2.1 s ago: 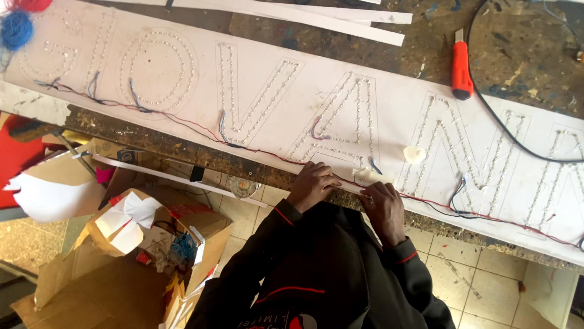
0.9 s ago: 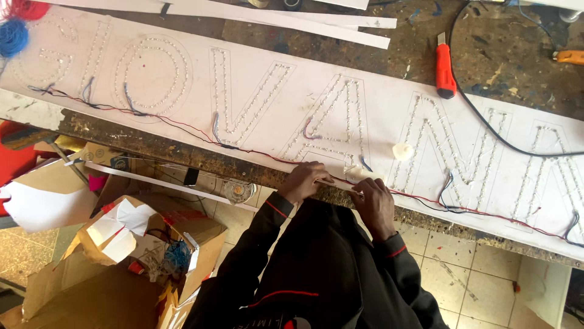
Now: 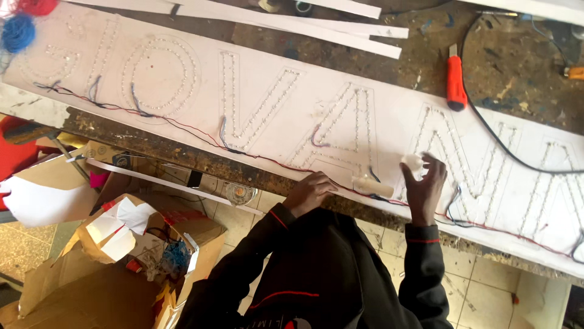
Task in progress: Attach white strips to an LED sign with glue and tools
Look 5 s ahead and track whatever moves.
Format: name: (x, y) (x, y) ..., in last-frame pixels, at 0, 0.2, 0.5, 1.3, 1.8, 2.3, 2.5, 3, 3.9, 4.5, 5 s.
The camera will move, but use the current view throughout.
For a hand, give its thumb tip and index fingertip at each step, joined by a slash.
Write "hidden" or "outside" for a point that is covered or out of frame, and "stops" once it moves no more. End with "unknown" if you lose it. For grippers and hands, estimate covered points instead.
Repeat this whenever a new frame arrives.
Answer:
small white glue bottle: (412, 164) (416, 165) (376, 159) (338, 167) (331, 168) (325, 166) (321, 165) (324, 163) (342, 168) (350, 173) (346, 169)
long white edging strip: (400, 210) (398, 209) (423, 216) (416, 206) (414, 204) (413, 201) (412, 201) (412, 204) (411, 200) (414, 201) (416, 203)
left hand: (335, 193)/(331, 190) (317, 189)/(316, 184) (319, 187)/(315, 186) (311, 182)/(308, 181) (309, 182)/(308, 182) (308, 179)/(308, 179) (306, 178)/(304, 179) stops
right hand: (398, 165)/(433, 153) (414, 165)/(425, 163) (366, 163)/(381, 150) (325, 171)/(335, 166) (323, 173)/(330, 167) (318, 171)/(319, 164) (314, 169)/(317, 163) (313, 165)/(321, 162) (329, 170)/(338, 168) (339, 176)/(345, 173) (337, 173)/(341, 167)

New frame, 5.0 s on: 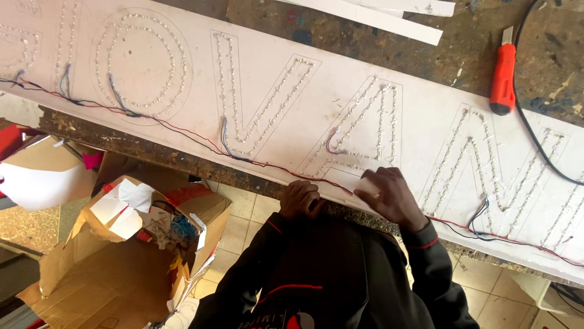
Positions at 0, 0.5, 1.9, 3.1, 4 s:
small white glue bottle: (366, 187) (413, 158) (405, 163) stops
small spray can with straw nozzle: hidden hidden (381, 188) (368, 187) (372, 173)
left hand: (324, 195)/(317, 198) (325, 196)/(318, 200) (356, 179)/(353, 165) (345, 174)/(348, 169) (356, 196)/(349, 172)
right hand: (356, 194)/(361, 186) (404, 167)/(421, 155) (373, 193)/(376, 183) (357, 183)/(367, 196) (364, 194)/(386, 173)

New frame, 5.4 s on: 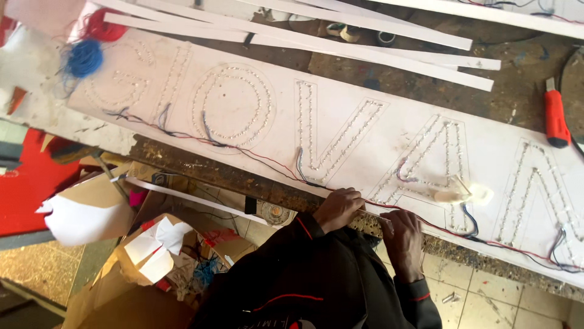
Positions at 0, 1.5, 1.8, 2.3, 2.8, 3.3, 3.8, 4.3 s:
long white edging strip: (511, 257) (519, 263) (512, 260) (467, 241) (466, 238) (463, 240) (462, 239) (475, 240)
left hand: (363, 211)/(360, 211) (352, 205)/(350, 204) (335, 199)/(332, 200) (297, 182)/(292, 187) (295, 177)/(293, 181) (280, 180)/(276, 176) (276, 179)/(270, 177) (283, 177)/(281, 181)
right hand: (381, 220)/(383, 218) (363, 213)/(366, 214) (340, 203)/(343, 204) (300, 186)/(306, 190) (299, 185)/(304, 189) (290, 186)/(297, 188) (285, 187)/(290, 187) (292, 188)/(293, 189)

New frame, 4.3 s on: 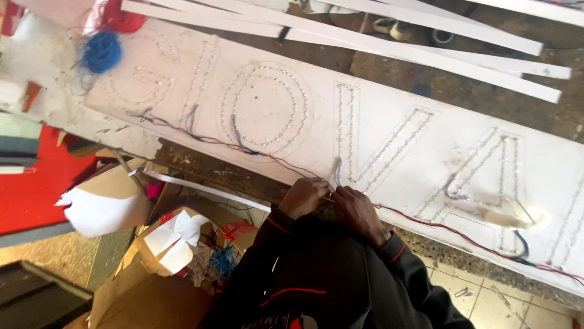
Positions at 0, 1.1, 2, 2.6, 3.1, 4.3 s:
small white glue bottle: (534, 218) (534, 218) (534, 218) (534, 218) (531, 216) outside
small spray can with straw nozzle: (505, 219) (505, 219) (505, 219) (505, 219) (509, 223) outside
long white edging strip: (547, 281) (581, 301) (583, 292) outside outside outside
left hand: (326, 194)/(323, 198) (479, 257)/(484, 258) (516, 273)/(503, 264) (517, 271)/(509, 266) (549, 245)/(527, 216) outside
right hand: (335, 206)/(335, 206) (500, 266)/(505, 254) (504, 271)/(513, 268) (519, 275)/(525, 274) (569, 258)/(571, 253) outside

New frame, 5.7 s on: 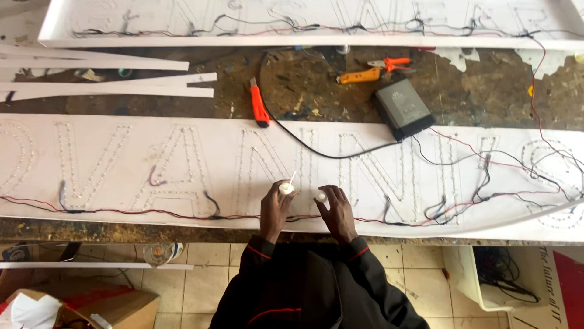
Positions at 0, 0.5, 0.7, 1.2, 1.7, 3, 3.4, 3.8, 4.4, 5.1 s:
small white glue bottle: (321, 196) (344, 205) (345, 209) (356, 204) (391, 201) (434, 197) stops
small spray can with straw nozzle: (286, 189) (327, 202) (330, 198) (338, 203) (370, 198) (413, 183) stops
long white edging strip: (306, 228) (306, 228) (306, 228) (306, 228) (306, 228) (292, 230) (293, 231) (288, 229) (294, 228) (329, 227)
left hand: (295, 192)/(288, 183) (335, 204)/(330, 192) (334, 198)/(332, 184) (344, 206)/(341, 193) (381, 203)/(375, 190) (428, 243)/(423, 234) (421, 239)/(425, 236) (423, 237)/(426, 237) (435, 237)/(438, 239) (503, 238)/(505, 239)
right hand: (315, 201)/(319, 190) (337, 208)/(342, 199) (339, 212)/(344, 201) (348, 207)/(354, 199) (382, 201)/(393, 195) (450, 215)/(459, 212) (445, 243)/(445, 235) (442, 239)/(444, 236) (448, 241)/(449, 237) (515, 241)/(517, 241)

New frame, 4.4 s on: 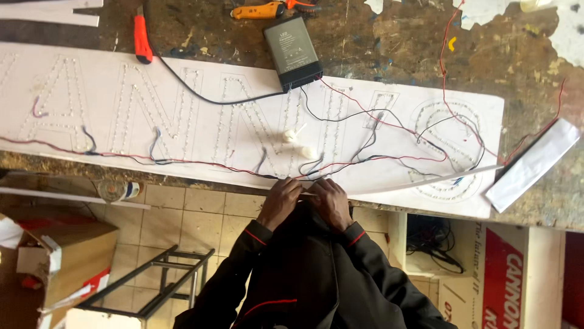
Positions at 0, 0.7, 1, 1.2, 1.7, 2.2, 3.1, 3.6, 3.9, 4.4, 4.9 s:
long white edging strip: (160, 171) (169, 170) (169, 172) (170, 173) (167, 175) (173, 174) (200, 173) (212, 172) (213, 174) (199, 180) (174, 181)
left hand: (298, 193)/(301, 194) (362, 199)/(365, 201) (370, 201)/(372, 202) (370, 203)/(372, 204) (368, 207)/(371, 204) (388, 206)/(387, 207) (432, 211)/(434, 212) (448, 212)/(447, 214) (456, 211)/(456, 213) (449, 209)/(452, 209) (397, 207)/(396, 213)
right hand: (308, 197)/(310, 193) (373, 203)/(376, 203) (383, 201)/(384, 201) (385, 204)/(388, 204) (386, 204)/(387, 207) (406, 208)/(408, 207) (451, 216)/(454, 215) (469, 217)/(472, 217) (474, 220)/(479, 219) (460, 218)/(464, 217) (401, 216)/(407, 208)

